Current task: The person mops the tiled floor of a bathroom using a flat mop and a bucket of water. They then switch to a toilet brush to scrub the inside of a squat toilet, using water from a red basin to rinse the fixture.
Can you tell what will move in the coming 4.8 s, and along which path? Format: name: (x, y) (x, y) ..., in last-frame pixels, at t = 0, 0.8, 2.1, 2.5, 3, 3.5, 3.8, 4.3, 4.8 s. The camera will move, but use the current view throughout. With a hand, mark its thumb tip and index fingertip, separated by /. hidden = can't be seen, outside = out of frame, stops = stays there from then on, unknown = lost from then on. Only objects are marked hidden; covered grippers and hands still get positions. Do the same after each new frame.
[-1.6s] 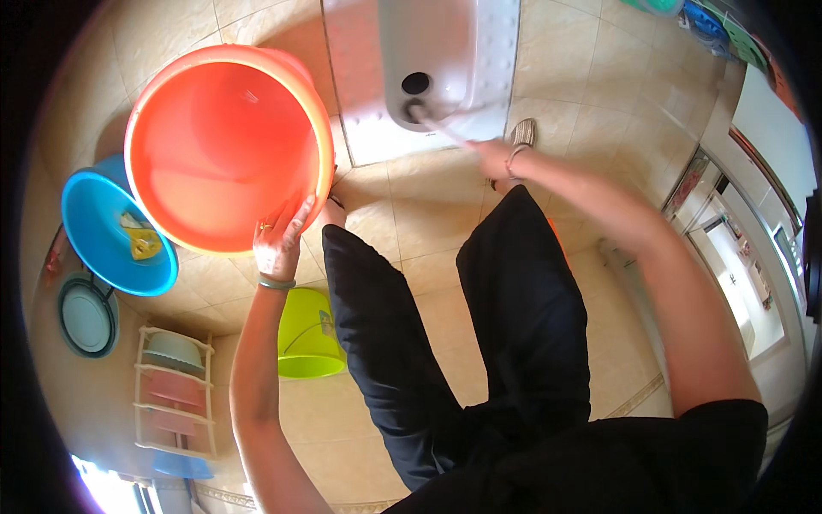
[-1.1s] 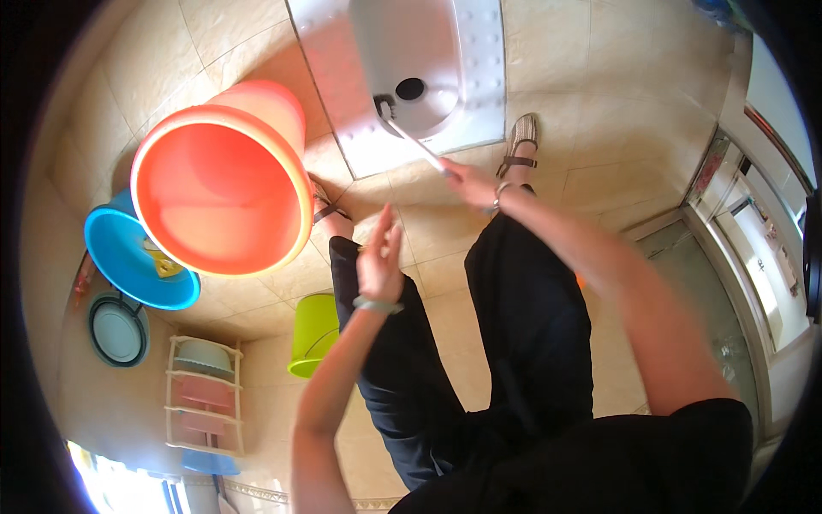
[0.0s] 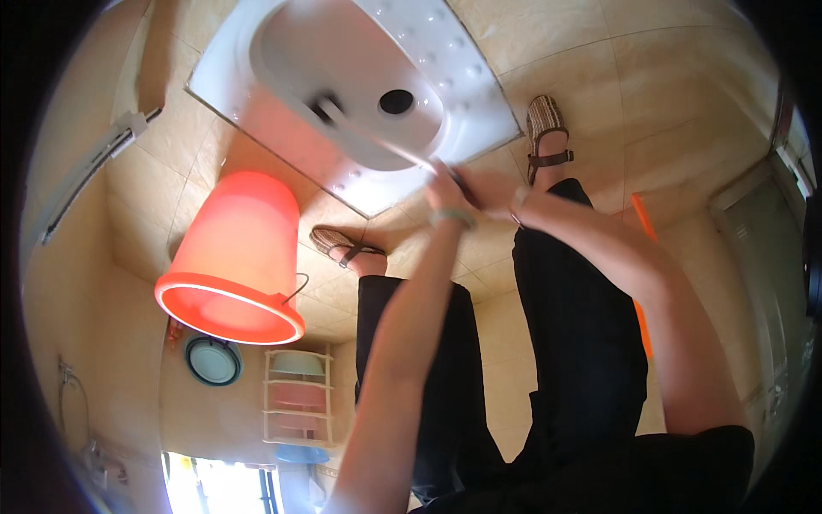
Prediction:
white toilet brush with dark bristles: (392, 146) (357, 110) (414, 167) (417, 182) (373, 136) (346, 96) (423, 176) (385, 97) (428, 180)
left hand: (438, 154)/(455, 170) (406, 128)/(426, 141) (450, 175)/(462, 184) (456, 192)/(464, 199) (426, 161)/(434, 170) (392, 115)/(410, 123) (459, 185)/(471, 194) (425, 130)/(426, 145) (463, 191)/(470, 202)
right hand: (461, 186)/(452, 169) (444, 162)/(430, 146) (486, 207)/(465, 182) (487, 223)/(468, 200) (448, 192)/(432, 167) (433, 149)/(416, 130) (487, 211)/(469, 192) (435, 176)/(434, 143) (480, 219)/(468, 196)

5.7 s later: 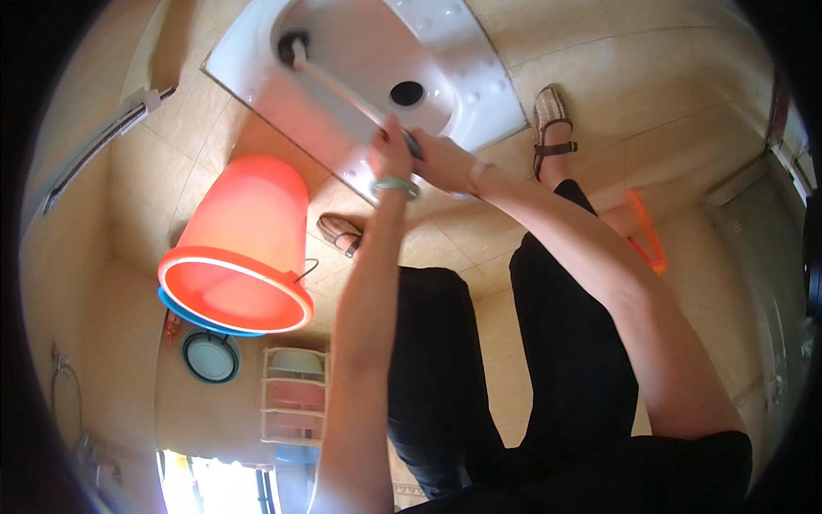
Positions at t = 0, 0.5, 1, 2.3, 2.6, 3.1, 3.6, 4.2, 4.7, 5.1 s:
white toilet brush with dark bristles: (356, 99) (428, 182) (360, 153) (409, 154) (457, 123) (447, 124) (437, 154) (473, 143) (420, 96) (353, 64)
left hand: (386, 124)/(395, 142) (466, 208)/(478, 218) (401, 193)/(428, 206) (433, 166)/(464, 177) (486, 121)/(512, 121) (478, 113)/(509, 111) (473, 141)/(501, 144) (501, 154)/(528, 169) (449, 124)/(458, 138) (385, 97)/(404, 120)
right hand: (400, 168)/(407, 153) (487, 247)/(478, 223) (419, 235)/(420, 205) (461, 212)/(453, 174) (514, 160)/(499, 138) (502, 154)/(486, 134) (488, 197)/(479, 174) (508, 207)/(503, 179) (448, 182)/(448, 158) (391, 151)/(390, 136)

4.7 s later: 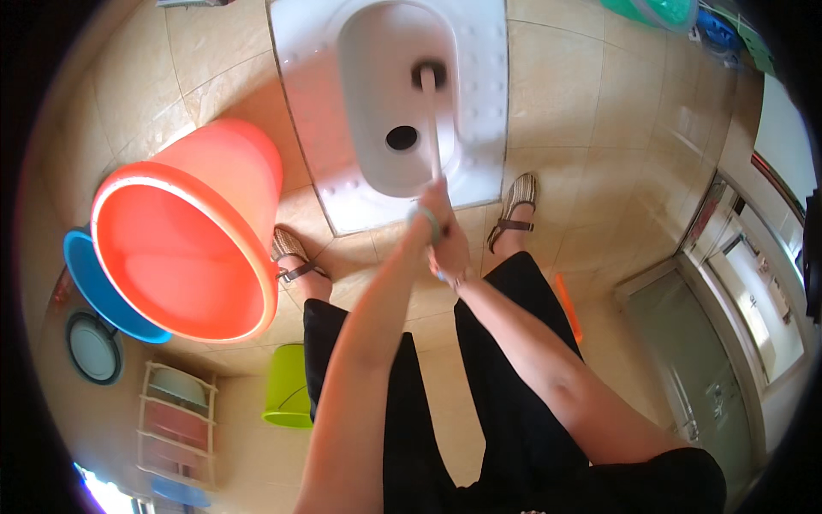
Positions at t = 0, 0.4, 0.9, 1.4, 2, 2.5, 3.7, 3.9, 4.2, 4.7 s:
white toilet brush with dark bristles: (433, 144) (397, 87) (430, 194) (401, 153) (435, 174) (416, 150) (409, 130) (411, 132) (413, 134) (421, 141)
left hand: (446, 178)/(441, 194) (403, 131)/(407, 159) (445, 214)/(450, 234) (429, 175)/(443, 199) (460, 179)/(472, 188) (444, 173)/(434, 142) (442, 170)/(413, 147) (429, 186)/(407, 161) (450, 180)/(419, 159) (454, 188)/(424, 164)
right hand: (433, 227)/(436, 206) (395, 180)/(397, 167) (455, 261)/(455, 231) (447, 224)/(444, 200) (485, 222)/(484, 208) (461, 157)/(457, 157) (430, 148)/(429, 148) (433, 139)/(430, 140) (449, 129)/(446, 132) (461, 132)/(450, 134)

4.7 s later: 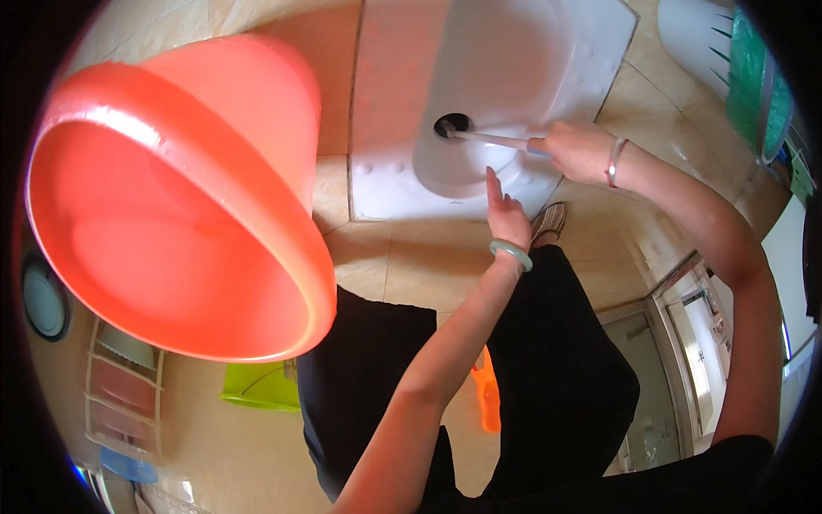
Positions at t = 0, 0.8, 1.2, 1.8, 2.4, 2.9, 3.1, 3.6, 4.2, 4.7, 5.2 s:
white toilet brush with dark bristles: (498, 141) (500, 159) (501, 168) (509, 166) (503, 167) (568, 188) (543, 190) (543, 188) (467, 195) (442, 160) (473, 185)
large red plastic bucket: (184, 203) (184, 203) (184, 203) (184, 203) (184, 203) (184, 203) (184, 203) (184, 203) (184, 203) (162, 201) (192, 198)
left hand: (512, 203)/(486, 164) (502, 189)/(480, 161) (504, 180)/(487, 168) (507, 199)/(495, 185) (507, 204)/(494, 188) (630, 227)/(605, 205) (588, 237)/(575, 216) (370, 245)/(373, 209) (157, 246)/(116, 218) (283, 154)/(210, 29) (228, 151)/(243, 20)
right hand: (548, 152)/(531, 147) (483, 146)/(482, 144) (524, 198)/(517, 202) (550, 198)/(541, 187) (547, 208)/(538, 195) (615, 250)/(616, 240) (571, 263)/(569, 239) (552, 261)/(554, 237) (399, 225)/(389, 239) (345, 218)/(359, 228) (405, 227)/(386, 235)

